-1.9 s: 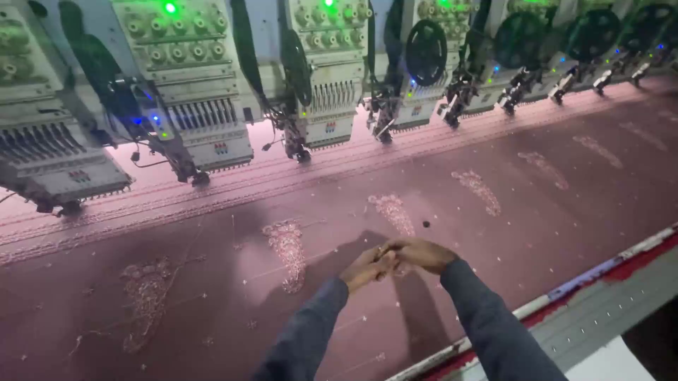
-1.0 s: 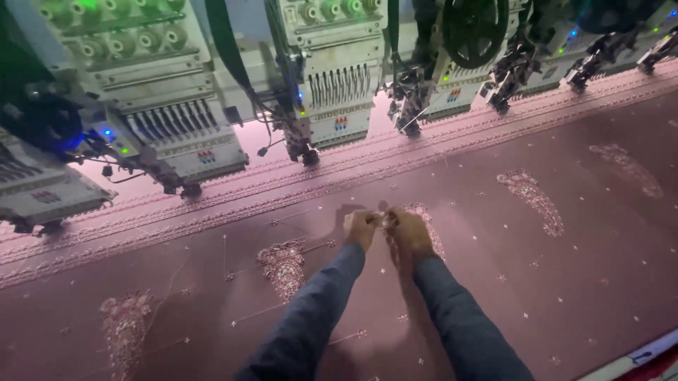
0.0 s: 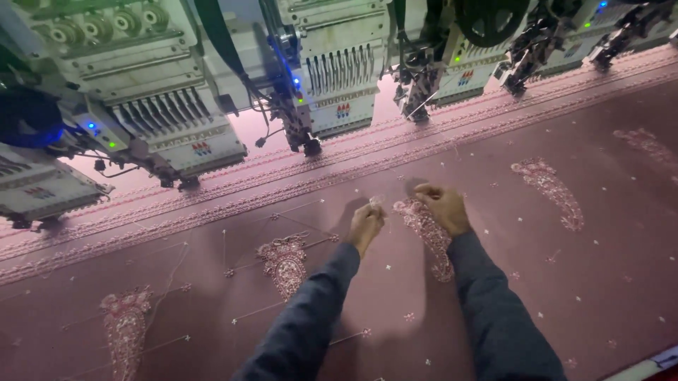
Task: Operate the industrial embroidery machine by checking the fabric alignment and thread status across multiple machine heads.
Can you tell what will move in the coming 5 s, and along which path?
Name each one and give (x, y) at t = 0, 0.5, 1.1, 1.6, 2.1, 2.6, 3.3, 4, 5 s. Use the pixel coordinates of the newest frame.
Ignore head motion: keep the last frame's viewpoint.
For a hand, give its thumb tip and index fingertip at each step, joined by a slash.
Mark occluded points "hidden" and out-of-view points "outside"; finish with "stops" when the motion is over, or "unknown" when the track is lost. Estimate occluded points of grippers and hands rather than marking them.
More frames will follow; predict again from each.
wad of loose pink thread: (375, 203) (380, 202) (407, 200) (391, 222) (378, 212) (399, 202) (389, 194) (409, 205) (357, 250)
left hand: (379, 213)/(387, 215) (381, 203)/(390, 208) (406, 205)/(415, 202) (389, 222)/(400, 216) (378, 210)/(386, 208) (398, 200)/(402, 196) (389, 200)/(394, 190) (407, 210)/(414, 210) (363, 248)/(365, 243)
right hand: (414, 198)/(414, 188) (412, 196)/(413, 199) (414, 203)/(413, 203) (421, 223)/(419, 223) (402, 199)/(401, 197) (422, 195)/(419, 196) (406, 205)/(408, 199) (440, 198)/(439, 197) (399, 221)/(399, 222)

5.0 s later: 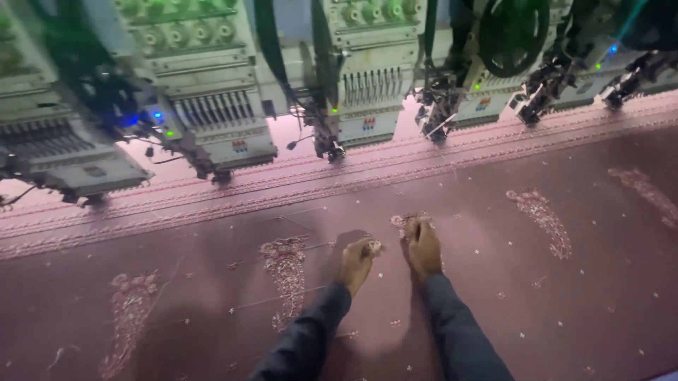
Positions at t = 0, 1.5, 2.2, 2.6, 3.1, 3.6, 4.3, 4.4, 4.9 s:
wad of loose pink thread: (374, 248) outside outside outside outside hidden hidden hidden hidden
left hand: (379, 246)/(382, 243) outside outside outside outside outside outside outside outside
right hand: (414, 226)/(413, 226) outside outside outside outside outside outside outside outside

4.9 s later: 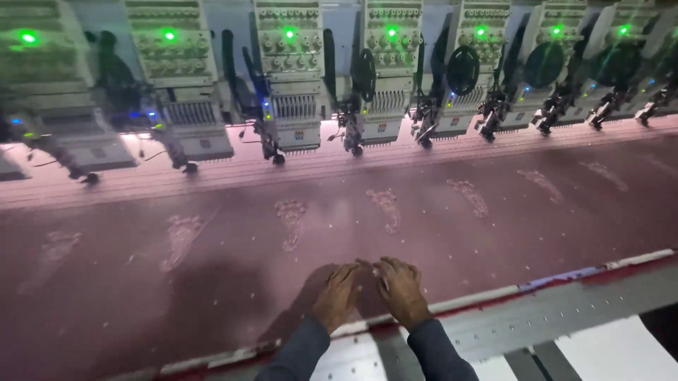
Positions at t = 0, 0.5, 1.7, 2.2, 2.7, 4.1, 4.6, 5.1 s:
left hand: (362, 286)/(364, 269) (360, 200)/(371, 183) (370, 169)/(373, 161) (372, 169)/(374, 162) (368, 170)/(370, 164) (376, 166)/(382, 166) stops
right hand: (377, 276)/(373, 266) (374, 201)/(372, 186) (383, 148)/(382, 148) (375, 149)/(376, 147) (381, 151)/(386, 151) (387, 152)/(385, 148) (384, 153)/(381, 152) (386, 133)/(386, 132)

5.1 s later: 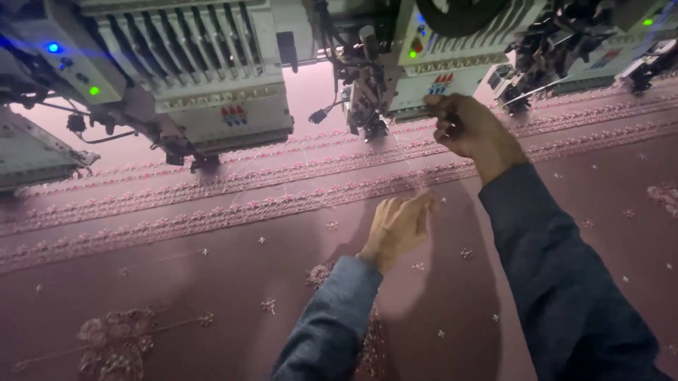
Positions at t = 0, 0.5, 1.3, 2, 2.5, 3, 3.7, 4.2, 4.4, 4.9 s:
left hand: (424, 211)/(433, 206) (432, 227)/(448, 217) (422, 218)/(433, 212) (410, 224)/(421, 216) (384, 380)/(391, 365) outside unknown
right hand: (440, 107)/(440, 104) (430, 136)/(434, 139) (428, 118)/(419, 113) (416, 224)/(412, 198) outside/(382, 370) outside unknown

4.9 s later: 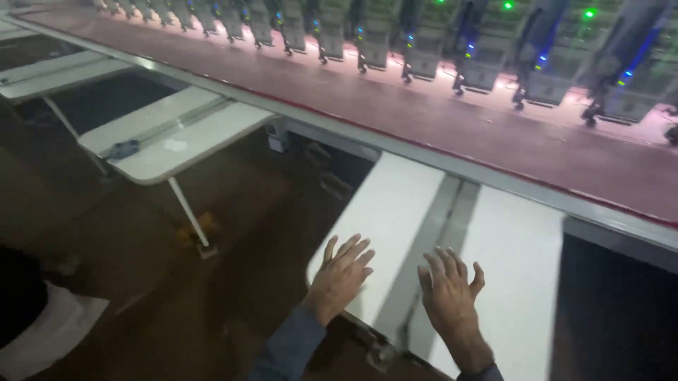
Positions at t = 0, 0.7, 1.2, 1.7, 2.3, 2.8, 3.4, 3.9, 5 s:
left hand: (371, 269)/(374, 253) (348, 269)/(350, 248) (366, 231)/(370, 215) (309, 178)/(313, 165) (292, 149)/(297, 137) (279, 131)/(284, 121) (296, 118)/(301, 110) (326, 117)/(333, 113) (385, 67)/(386, 65)
right hand: (422, 270)/(423, 257) (374, 258)/(378, 242) (393, 232)/(401, 219) (342, 177)/(351, 171) (321, 157)/(331, 152) (304, 133)/(313, 127) (321, 126)/(328, 116) (347, 134)/(355, 131) (382, 88)/(382, 85)

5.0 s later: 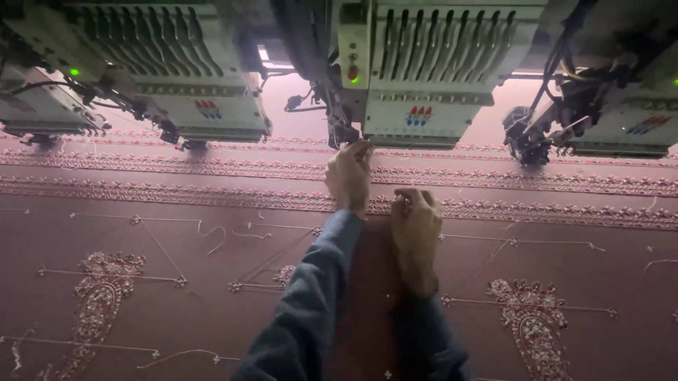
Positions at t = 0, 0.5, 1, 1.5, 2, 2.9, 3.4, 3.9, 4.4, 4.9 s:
left hand: (369, 152)/(369, 147) (368, 160)/(367, 155) (529, 234)/(540, 230) outside outside (322, 278)/(336, 298) outside outside outside unknown
right hand: (400, 202)/(395, 196) (393, 207)/(388, 201) (540, 274)/(535, 262) (631, 294)/(609, 278) outside (363, 324)/(364, 300) outside outside outside unknown

